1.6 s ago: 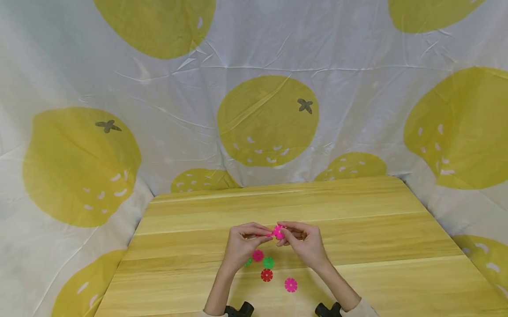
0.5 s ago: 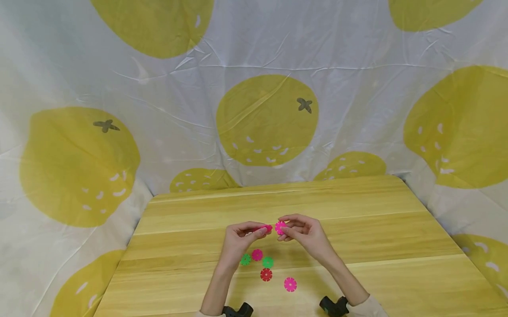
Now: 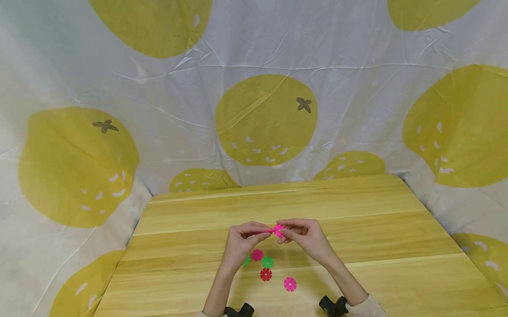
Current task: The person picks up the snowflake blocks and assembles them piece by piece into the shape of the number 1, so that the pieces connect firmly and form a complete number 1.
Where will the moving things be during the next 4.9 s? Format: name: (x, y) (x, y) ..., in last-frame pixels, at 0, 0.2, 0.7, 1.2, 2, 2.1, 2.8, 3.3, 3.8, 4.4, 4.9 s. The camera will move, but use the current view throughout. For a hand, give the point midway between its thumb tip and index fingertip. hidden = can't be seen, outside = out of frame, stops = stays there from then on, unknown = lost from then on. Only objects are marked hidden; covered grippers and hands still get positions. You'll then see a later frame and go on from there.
snowflake block chain: (267, 232) (267, 233) (267, 234) (265, 233) (260, 233) (259, 234) (258, 236) (254, 234) stops
pink snowflake block: (279, 231) (279, 232) (279, 232) (278, 232) (273, 231) (273, 231) (273, 233) (269, 231) stops
right hand: (275, 228) (275, 229) (275, 229) (273, 228) (273, 229) (272, 230) (273, 231) (280, 243) (281, 270) (282, 282) (283, 286)

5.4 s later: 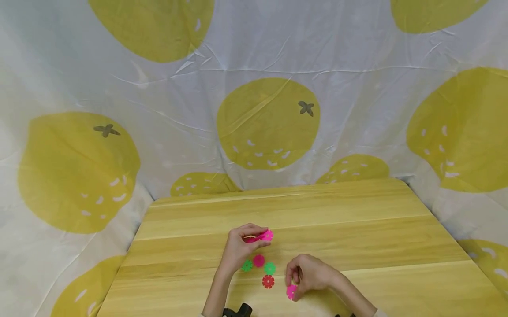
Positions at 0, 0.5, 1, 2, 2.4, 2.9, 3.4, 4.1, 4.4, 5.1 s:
pink snowflake block: (292, 291) (282, 279) (277, 239) (279, 235) (278, 234) (277, 235) (276, 235) (273, 238) (273, 237) (269, 239)
right hand: (286, 295) (273, 277) (271, 238) (272, 233) (272, 233) (273, 234) (272, 234) (270, 236) stops

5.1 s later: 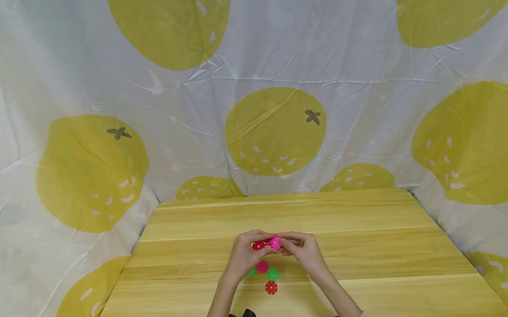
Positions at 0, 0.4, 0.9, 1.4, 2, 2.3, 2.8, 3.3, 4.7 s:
pink snowflake block: (275, 243) (273, 242) (268, 241) (268, 243) (270, 246) (268, 246) (269, 252) stops
green snowflake block: (273, 275) (273, 275) (273, 275) (272, 274) (276, 272) (280, 254) (280, 250) stops
left hand: (272, 244) (269, 243) (265, 244) (265, 245) (266, 248) (264, 248) (266, 253) (267, 254) (273, 252)
right hand: (272, 239) (273, 241) (268, 269) (266, 276) (270, 271) (273, 254) (276, 248) stops

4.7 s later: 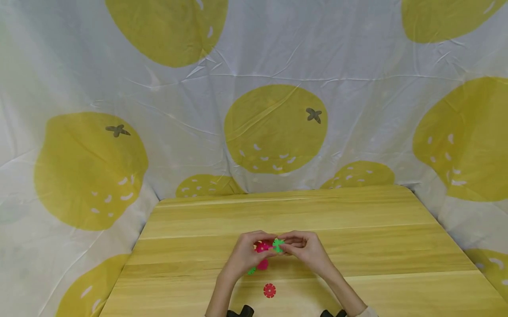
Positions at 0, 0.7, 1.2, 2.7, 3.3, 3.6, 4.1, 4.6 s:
snowflake block chain: (258, 247) (248, 243) (247, 244) (248, 244) (249, 247) stops
pink snowflake block: (270, 247) (258, 244) (257, 245) (257, 245) (259, 248) stops
green snowflake block: (278, 245) (267, 243) (266, 245) (267, 246) (269, 248) stops
red snowflake block: (269, 290) (269, 290) (269, 290) (280, 246) stops
left hand: (273, 247) (263, 246) (262, 247) (262, 248) (264, 250) stops
right hand: (275, 244) (271, 256) (264, 285) (274, 247) (272, 247) (272, 248) (271, 249) (271, 245)

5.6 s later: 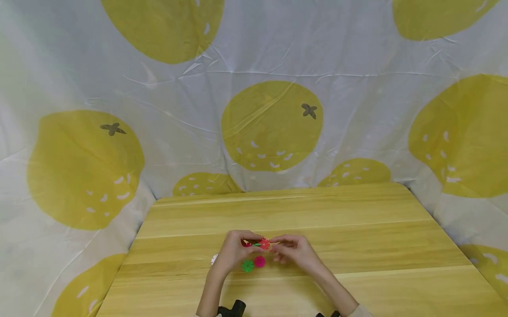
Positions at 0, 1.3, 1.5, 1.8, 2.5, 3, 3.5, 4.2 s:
snowflake block chain: (245, 243) (237, 243) (238, 243) (241, 244) (242, 244) (242, 244) (242, 246) (216, 258)
magenta snowflake block: (260, 262) (266, 261) (267, 254) (272, 246) (271, 245) stops
right hand: (267, 247) (259, 262) (261, 253) (265, 246) (265, 246) (263, 249) (263, 248) (265, 242)

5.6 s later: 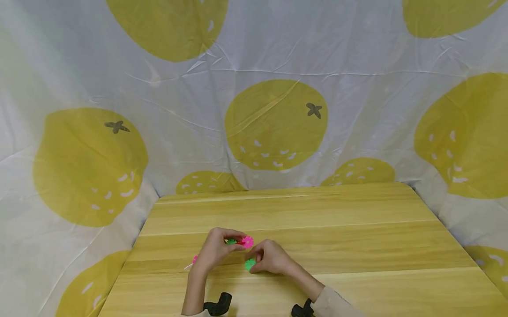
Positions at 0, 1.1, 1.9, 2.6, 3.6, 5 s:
snowflake block chain: (195, 260) hidden (210, 258) (206, 262) hidden hidden
green snowflake block: (231, 241) (245, 244) (246, 244) (247, 244) (248, 247) (253, 241)
red snowflake block: (240, 242) (254, 244) (255, 244) (256, 245) (257, 247) (262, 242)
magenta snowflake block: (248, 241) (262, 245) (263, 245) (264, 246) (265, 246) (269, 240)
green snowflake block: (250, 264) (273, 243) (272, 242) (273, 243) (273, 241) (279, 240)
left hand: (242, 243) (256, 247) (258, 247) (258, 248) (254, 246) (258, 244)
right hand: (243, 268) (268, 244) stops

